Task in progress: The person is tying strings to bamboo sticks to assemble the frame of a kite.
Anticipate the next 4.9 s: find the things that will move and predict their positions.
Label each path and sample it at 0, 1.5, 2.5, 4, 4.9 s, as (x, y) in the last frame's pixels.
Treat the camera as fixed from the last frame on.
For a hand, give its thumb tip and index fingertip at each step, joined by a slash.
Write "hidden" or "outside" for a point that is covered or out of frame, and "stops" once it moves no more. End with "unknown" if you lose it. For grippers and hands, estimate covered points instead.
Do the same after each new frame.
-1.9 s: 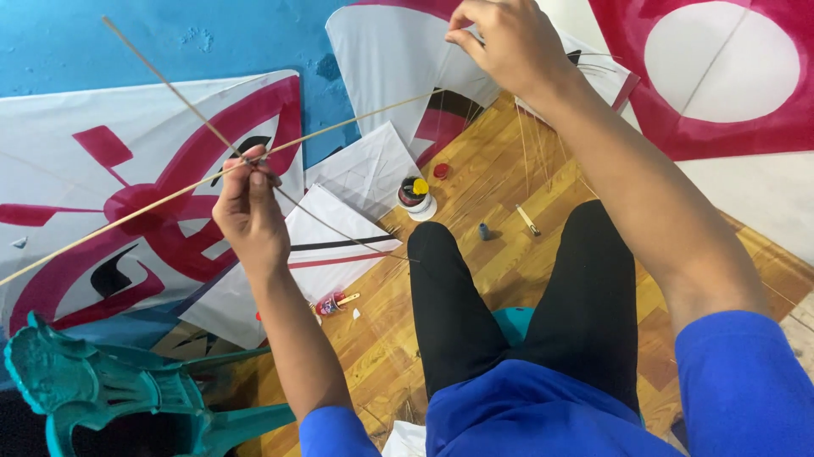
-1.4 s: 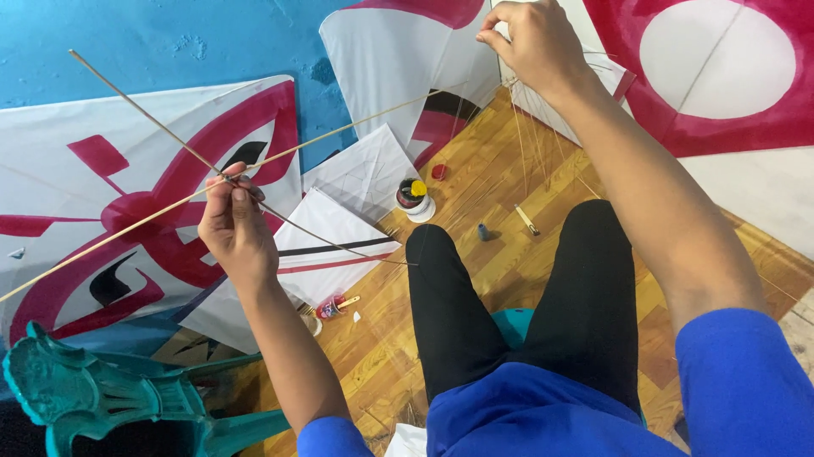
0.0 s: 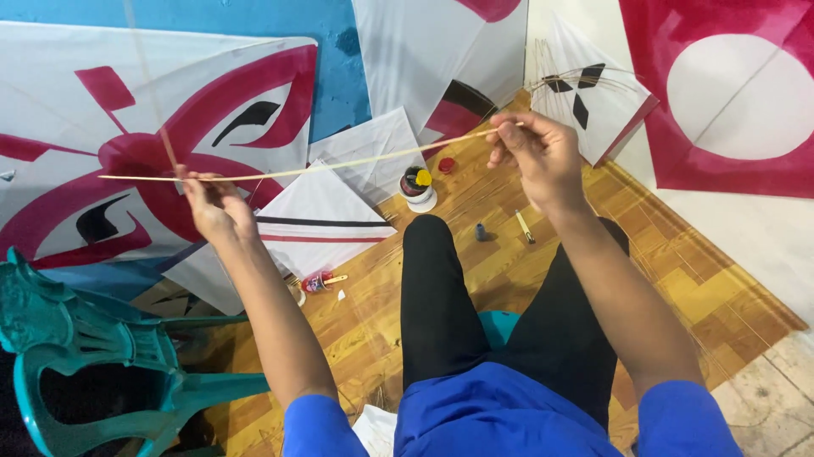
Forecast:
crossed bamboo kite frame: (182, 179) (239, 219) (227, 211) (220, 132) (159, 116)
left hand: (188, 179)/(183, 169) (434, 221)/(445, 219) (425, 198)/(438, 195) (231, 155)/(246, 128) (189, 136)/(173, 105)
right hand: (505, 124)/(494, 118) (459, 225)/(454, 231) (468, 224)/(460, 232) (532, 212)/(522, 211) (495, 231)/(475, 239)

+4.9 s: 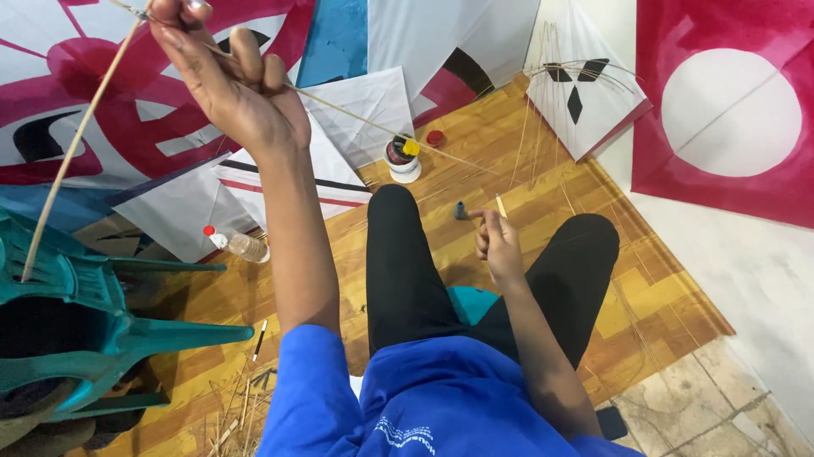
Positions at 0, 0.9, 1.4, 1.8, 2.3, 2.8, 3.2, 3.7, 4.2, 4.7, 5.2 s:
crossed bamboo kite frame: (144, 15) outside (422, 53) (421, 66) (420, 63) (402, 56) (402, 51) (388, 54) (321, 46) (274, 55) (269, 56)
left hand: (178, 48)/(163, 4) (332, 21)/(363, 4) (416, 74)/(448, 68) (416, 83)/(442, 82) (413, 82)/(424, 59) (402, 76)/(413, 60) (402, 72)/(410, 57) (391, 68)/(398, 64) (327, 61)/(337, 50) (284, 66)/(292, 51) (277, 63)/(282, 46)
right hand: (490, 211)/(468, 217) (490, 227)/(479, 230) (440, 95)/(434, 87) (427, 85)/(438, 72) (425, 68)/(441, 60) (407, 62)/(421, 56) (409, 59)/(420, 53) (452, 42)/(464, 36) (553, 3)/outside (590, 0)/outside (599, 5)/(604, 4)

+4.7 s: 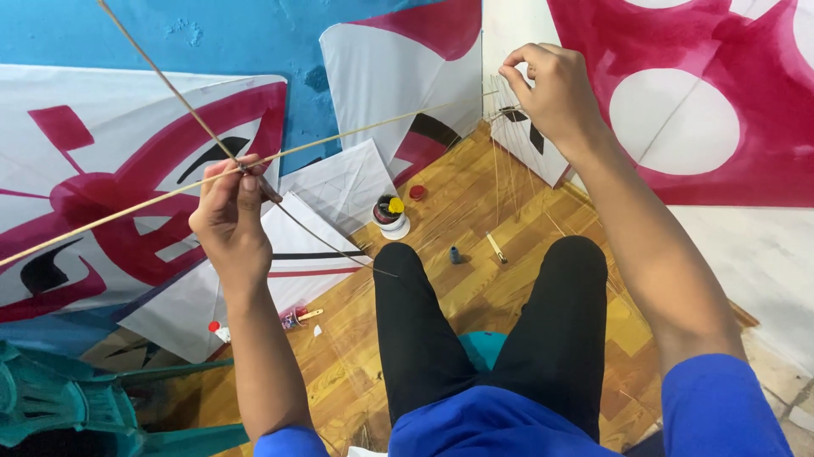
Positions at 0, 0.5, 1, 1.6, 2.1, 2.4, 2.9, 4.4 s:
crossed bamboo kite frame: (242, 168) (237, 169) (69, 175) (60, 195) (80, 201) (176, 212) (329, 268) (245, 280)
left hand: (250, 177)/(255, 163) (243, 175)/(246, 161) (91, 189)/(75, 178) (79, 206)/(68, 197) (99, 207)/(88, 197) (184, 211)/(187, 206) (322, 267)/(328, 264) (442, 239)/(451, 240)
right hand: (501, 69)/(506, 67) (510, 70)/(514, 69) (609, 126)/(610, 133) (474, 192)/(469, 179) (477, 213)/(470, 192) (484, 174)/(473, 175) (435, 205)/(432, 206) (446, 250)/(451, 269)

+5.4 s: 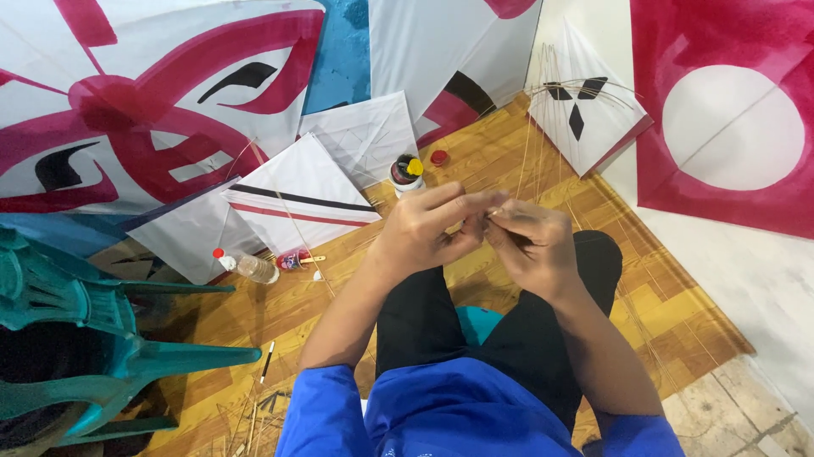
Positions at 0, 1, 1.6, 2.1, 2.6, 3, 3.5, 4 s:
crossed bamboo kite frame: (282, 203) (288, 190) (154, 125) outside (341, 33) (388, 41) (413, 12) (433, 46)
left hand: (478, 208)/(500, 197) (432, 202)/(437, 191) (353, 161)/(336, 135) (368, 89)/(373, 92) (367, 100)/(375, 108) (376, 122)/(391, 123) (405, 150)/(412, 150) (407, 169)/(420, 173)
right hand: (483, 217)/(476, 231) (587, 160)/(573, 152) (562, 171)/(551, 169) (471, 210)/(458, 216) (460, 236)/(461, 235) (453, 236)/(444, 231) (447, 168)/(449, 173) (438, 79)/(451, 77)

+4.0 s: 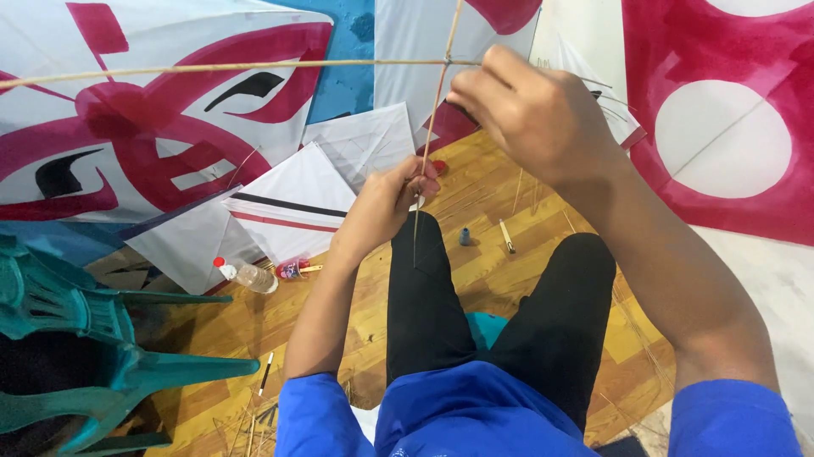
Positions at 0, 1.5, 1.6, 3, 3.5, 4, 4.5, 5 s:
crossed bamboo kite frame: (448, 61) (421, 78) (415, 73) (400, 84) (401, 88) (396, 84) (403, 89) (406, 91)
left hand: (417, 177)/(431, 181) (419, 82)/(416, 77) (414, 82)/(408, 73) (401, 96)/(403, 76) (401, 102)/(404, 77) (400, 97)/(401, 73) (403, 102)/(404, 77) (406, 107)/(411, 80)
right hand: (454, 92)/(467, 90) (446, 71)/(454, 85) (453, 75)/(452, 96) (467, 52)/(457, 75) (414, 86)/(427, 82) (433, 86)/(441, 84) (419, 103)/(424, 89) (415, 93)/(438, 93)

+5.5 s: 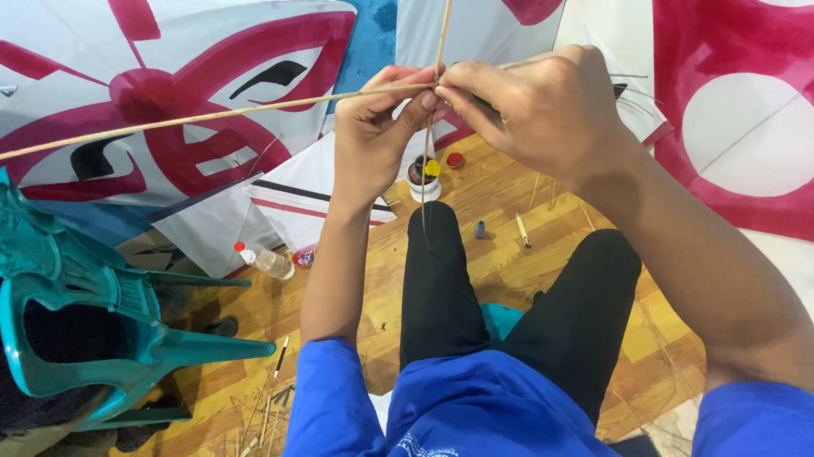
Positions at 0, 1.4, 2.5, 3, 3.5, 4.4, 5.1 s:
crossed bamboo kite frame: (435, 84) (381, 92) (342, 109) (334, 101) (312, 153) (283, 222) (347, 195)
left hand: (433, 102)/(438, 74) (385, 103)/(383, 83) (353, 117)/(345, 101) (343, 107)/(337, 91) unknown
right hand: (440, 86)/(459, 80) (516, 38)/(524, 36) (602, 35)/(604, 37) (608, 37)/(610, 37) (662, 154)/(667, 161) (519, 205)/(523, 192) (486, 244)/(485, 238)

